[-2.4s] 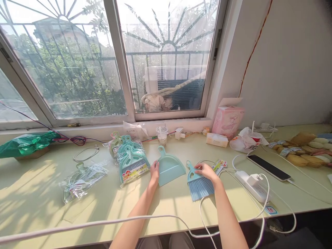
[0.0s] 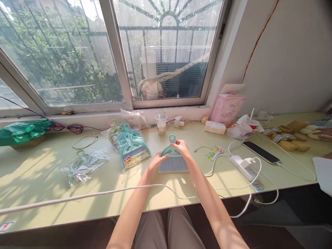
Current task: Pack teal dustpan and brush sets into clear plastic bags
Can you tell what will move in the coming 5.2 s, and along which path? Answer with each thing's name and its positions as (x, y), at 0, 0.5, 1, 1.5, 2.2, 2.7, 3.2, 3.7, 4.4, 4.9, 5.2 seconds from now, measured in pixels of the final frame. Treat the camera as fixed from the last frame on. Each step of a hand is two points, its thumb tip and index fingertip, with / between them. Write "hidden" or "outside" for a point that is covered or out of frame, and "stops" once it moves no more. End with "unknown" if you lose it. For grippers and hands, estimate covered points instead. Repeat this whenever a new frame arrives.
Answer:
teal dustpan: (173, 159) (167, 148) (171, 149) (167, 148) (168, 148) (166, 149) (168, 148) (168, 147) (173, 146) (174, 146) (177, 144)
teal hand brush: (173, 159) (168, 149) (171, 151) (168, 150) (169, 149) (167, 149) (169, 148) (168, 147) (173, 146) (174, 146) (177, 144)
yellow printed label card: (216, 153) (216, 153) (213, 152) (187, 170) (183, 158) (172, 155) (173, 154) (173, 152) (175, 153) (177, 152) (180, 149)
clear plastic bag: (86, 166) (86, 166) (86, 166) (86, 166) (86, 166) (86, 166) (86, 166) (86, 166) (86, 168) (121, 132) (130, 144)
left hand: (170, 153)/(170, 154) (163, 147)/(162, 145) (167, 150)/(165, 148) (165, 150)/(163, 147) (165, 150)/(163, 145) (166, 151)/(164, 147) (169, 154)/(165, 146) (168, 153)/(164, 144) (100, 170)/(98, 164) (108, 154)/(116, 146) (133, 154)/(143, 145)
right hand: (171, 143)/(171, 144) (210, 155)/(214, 149) (208, 159)/(206, 155) (197, 171)/(195, 165) (190, 156)/(189, 154) (178, 147)/(175, 145) (181, 144)/(185, 139) (173, 152)/(174, 150) (176, 152)/(179, 149) (178, 151)/(180, 148) (180, 149)/(183, 147)

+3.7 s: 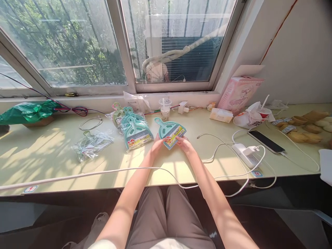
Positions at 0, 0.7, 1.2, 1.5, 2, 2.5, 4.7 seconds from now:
teal dustpan: (170, 132) (175, 131) (176, 132) (179, 130) (176, 134) (170, 136) (180, 134)
teal hand brush: (170, 132) (175, 131) (176, 132) (179, 130) (176, 134) (170, 136) (180, 134)
yellow printed label card: (174, 136) (176, 138) (178, 137) (182, 135) (180, 137) (174, 139) (182, 141)
clear plastic bag: (93, 143) (91, 148) (122, 114) (132, 128) (138, 128) (147, 124) (178, 132)
left hand: (169, 138)/(166, 129) (104, 151)/(102, 145) (111, 135)/(118, 128) (135, 138)/(145, 130) (155, 135)/(155, 128) (153, 132)/(156, 126) (181, 146)/(178, 134)
right hand: (174, 137)/(176, 135) (178, 137)/(181, 135) (179, 136)/(182, 134) (182, 135)/(185, 133) (180, 137)/(182, 135) (176, 138)/(176, 136) unknown

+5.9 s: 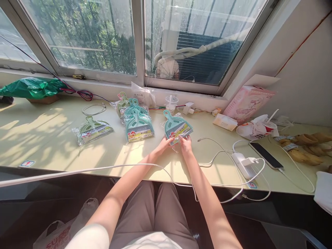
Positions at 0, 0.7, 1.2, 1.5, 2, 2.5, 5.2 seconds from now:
teal dustpan: (177, 127) (170, 128) (175, 135) (176, 135) (178, 133) (156, 127) (90, 130)
teal hand brush: (177, 127) (170, 128) (175, 135) (176, 135) (178, 133) (157, 128) (90, 130)
yellow printed label card: (180, 131) (172, 132) (176, 139) (177, 138) (179, 136) (159, 132) (92, 136)
clear plastic bag: (177, 129) (171, 130) (175, 136) (176, 136) (178, 134) (156, 128) (90, 132)
teal dustpan: (139, 127) (139, 127) (139, 127) (139, 127) (139, 127) (139, 127) (164, 125)
teal hand brush: (139, 127) (139, 127) (139, 127) (139, 127) (139, 127) (139, 127) (164, 125)
yellow printed label card: (140, 134) (140, 134) (140, 134) (140, 134) (140, 134) (140, 134) (167, 133)
clear plastic bag: (139, 129) (139, 129) (139, 129) (139, 129) (139, 129) (139, 129) (164, 127)
left hand: (176, 137)/(174, 132) (163, 134)/(163, 133) (170, 142)/(169, 140) (168, 142)/(169, 141) (176, 140)/(170, 131) (143, 133)/(142, 130) (155, 126)/(155, 125)
right hand: (179, 135)/(184, 133) (183, 137)/(185, 130) (188, 132)/(189, 134) (186, 134)/(188, 132) (189, 133)/(189, 132) (197, 133)/(193, 130) (171, 136)/(170, 138)

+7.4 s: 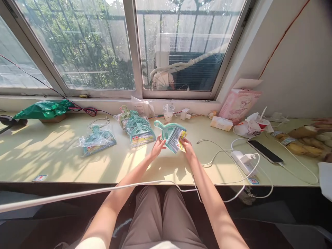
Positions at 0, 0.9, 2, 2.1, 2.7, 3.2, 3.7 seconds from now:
teal dustpan: (173, 136) (168, 137) (160, 133) (163, 136) (173, 149) (165, 140) (168, 147)
teal hand brush: (173, 136) (169, 138) (185, 139) (188, 144) (203, 161) (202, 161) (166, 146)
yellow printed label card: (182, 141) (204, 141) stops
left hand: (160, 134)/(158, 132) (161, 136)/(161, 134) (152, 133)/(154, 131) unknown
right hand: (179, 139)/(179, 138) (193, 136)/(190, 136) (186, 136)/(186, 137) (188, 137)/(191, 139) (205, 153)/(204, 150) (202, 150)/(201, 150) (172, 135)/(172, 135)

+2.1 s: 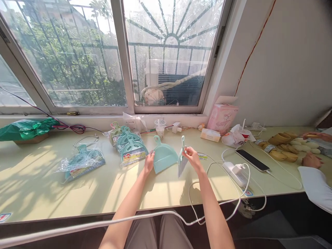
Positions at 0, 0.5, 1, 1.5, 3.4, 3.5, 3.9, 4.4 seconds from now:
teal dustpan: (157, 152) (168, 165) (158, 156) (162, 163) hidden (156, 148) (159, 146) (162, 147)
teal hand brush: (182, 159) (198, 176) (198, 176) (160, 163) hidden (156, 149) (159, 146) (162, 147)
yellow printed label card: (201, 156) (201, 156) (201, 156) (201, 156) (186, 153) (185, 152) (162, 153) (163, 151)
right hand: (181, 152)/(184, 154) (200, 167)/(199, 164) (196, 164)/(196, 164) (165, 151)/(165, 151) (176, 152)/(174, 154) (182, 148)/(180, 148) (158, 162)/(152, 164) (160, 158)/(155, 159)

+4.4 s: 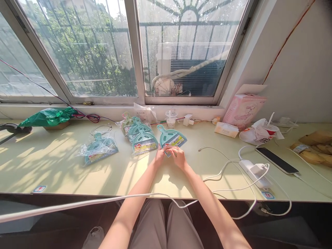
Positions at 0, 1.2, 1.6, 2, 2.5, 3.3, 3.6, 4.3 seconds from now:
teal dustpan: (172, 139) (174, 142) (174, 142) (185, 137) (171, 147) (169, 148) (171, 143) (172, 139)
teal hand brush: (172, 139) (174, 142) (174, 142) (185, 137) (171, 147) (169, 148) (171, 143) (172, 139)
yellow printed label card: (175, 144) (177, 147) (177, 147) (186, 143) (175, 150) (172, 153) (174, 148) (174, 146)
clear plastic bag: (98, 147) (94, 149) (100, 143) (148, 140) (144, 140) (160, 142) (167, 138) (171, 138)
left hand: (167, 144)/(166, 141) (105, 155)/(100, 148) (106, 147)/(109, 146) (160, 146)/(161, 149) (149, 150)/(156, 140) (160, 154)/(169, 147) (160, 149)/(160, 141) (169, 150)/(166, 143)
right hand: (170, 150)/(165, 151) (177, 147)/(179, 146) (177, 147)/(180, 146) (186, 145)/(188, 144) (177, 150)/(178, 149) (174, 152)/(174, 150) (175, 149)/(175, 147) (175, 147)/(177, 146)

